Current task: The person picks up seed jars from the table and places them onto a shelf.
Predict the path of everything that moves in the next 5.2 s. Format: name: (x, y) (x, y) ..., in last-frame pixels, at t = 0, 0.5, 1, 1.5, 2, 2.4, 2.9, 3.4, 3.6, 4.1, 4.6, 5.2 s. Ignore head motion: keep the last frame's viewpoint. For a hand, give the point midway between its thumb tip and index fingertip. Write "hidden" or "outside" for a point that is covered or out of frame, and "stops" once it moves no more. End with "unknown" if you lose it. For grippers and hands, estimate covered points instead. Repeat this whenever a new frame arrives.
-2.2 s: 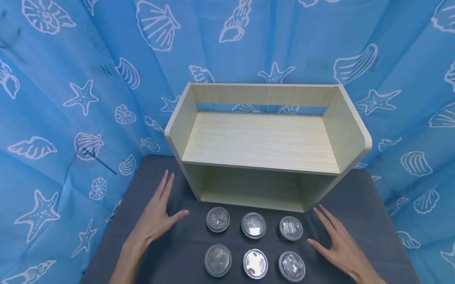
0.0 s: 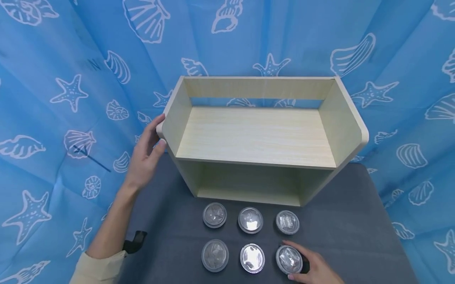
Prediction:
clear plastic seed jar: (289, 260) (288, 257) (281, 240) (266, 220) (250, 202) (237, 182) (226, 152) (218, 130) (214, 126) (204, 120) (201, 124) (201, 124)
left hand: (169, 127) (168, 120) (170, 115) (170, 112) stops
right hand: (290, 258) (289, 254) (281, 238) (268, 218) (251, 201) (239, 181) (226, 149) (219, 124) (215, 119) (206, 113) (203, 117) (203, 117)

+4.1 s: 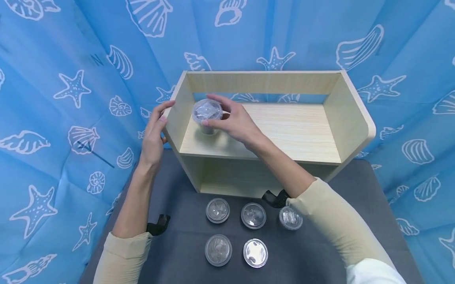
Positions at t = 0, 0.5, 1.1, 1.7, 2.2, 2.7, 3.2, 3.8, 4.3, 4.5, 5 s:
right hand: (209, 109) (206, 113) (206, 113) (223, 118) (243, 130) (267, 151) (285, 173) (297, 192) (298, 204) (297, 207) (296, 214)

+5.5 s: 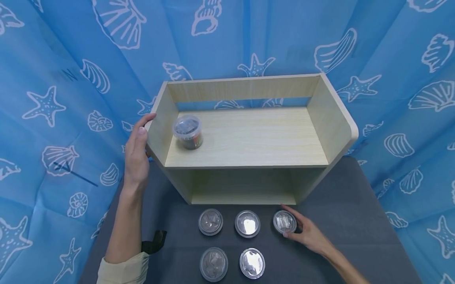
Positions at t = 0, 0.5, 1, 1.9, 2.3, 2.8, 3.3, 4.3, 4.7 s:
clear plastic seed jar: (284, 222) (284, 222) (283, 221) (279, 218) (279, 213) (276, 202) (271, 189) (255, 155) (249, 143)
right hand: (286, 220) (287, 221) (285, 220) (280, 216) (280, 211) (278, 200) (273, 188) (258, 154) (250, 141)

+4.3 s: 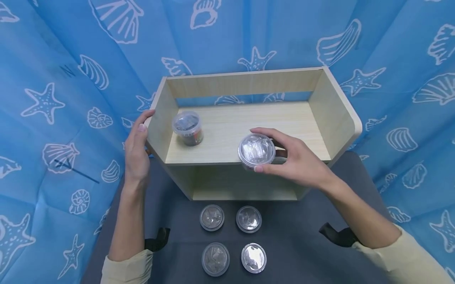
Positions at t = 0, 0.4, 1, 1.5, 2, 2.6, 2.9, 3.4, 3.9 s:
clear plastic seed jar: (256, 152) (250, 140) (244, 127) (240, 124) stops
right hand: (259, 150) (251, 138) (246, 122) (242, 117) (243, 117) (255, 120) (263, 126) (271, 146) (276, 174)

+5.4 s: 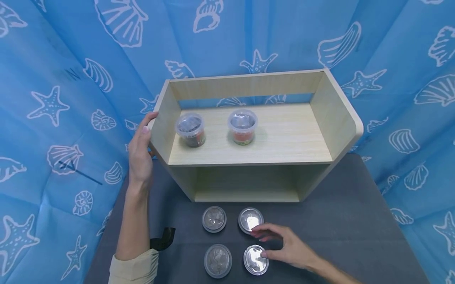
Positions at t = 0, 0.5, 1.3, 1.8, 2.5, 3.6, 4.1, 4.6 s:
clear plastic seed jar: (256, 260) (256, 260) (256, 260) (257, 261) (261, 251) (277, 218) (285, 199) (293, 177)
right hand: (261, 241) (259, 253) (256, 260) (256, 261) (260, 252) (276, 217) (285, 199) (293, 174)

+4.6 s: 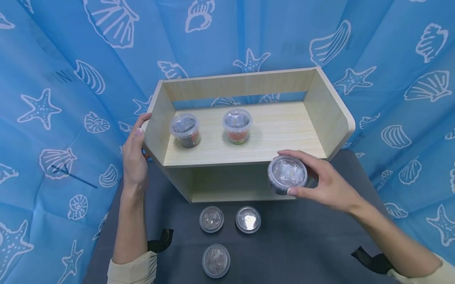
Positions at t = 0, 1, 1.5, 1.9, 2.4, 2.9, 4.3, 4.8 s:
clear plastic seed jar: (287, 174) (287, 130) (286, 124) stops
left hand: (150, 122) (150, 122) (151, 122) (150, 121) (148, 121) (149, 140) (188, 211) (203, 232)
right hand: (287, 172) (290, 124) (289, 116) (288, 115) (290, 113) (300, 103) (343, 98) (344, 101)

